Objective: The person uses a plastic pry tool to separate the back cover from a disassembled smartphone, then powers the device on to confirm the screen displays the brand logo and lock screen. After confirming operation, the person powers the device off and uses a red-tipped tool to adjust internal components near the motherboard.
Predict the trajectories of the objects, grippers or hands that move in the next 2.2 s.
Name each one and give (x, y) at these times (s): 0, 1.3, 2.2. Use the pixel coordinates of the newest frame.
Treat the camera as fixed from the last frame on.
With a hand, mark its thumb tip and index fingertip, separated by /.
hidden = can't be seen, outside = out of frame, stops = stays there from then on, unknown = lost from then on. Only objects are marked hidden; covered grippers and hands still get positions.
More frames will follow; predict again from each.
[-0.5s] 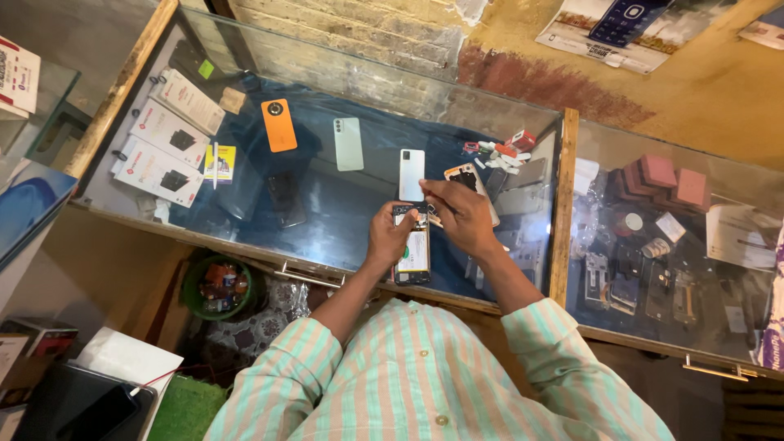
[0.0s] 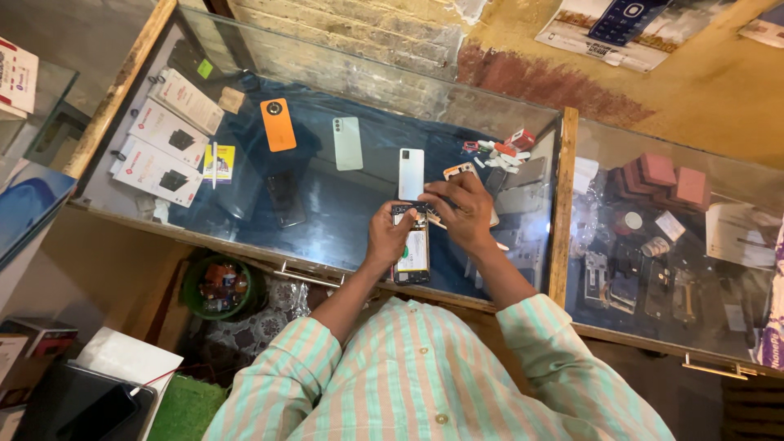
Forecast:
thin pale pry tool: (436, 222) (433, 219) (446, 207)
right hand: (425, 197)/(429, 181) (428, 202)/(431, 190) (419, 214)/(423, 215)

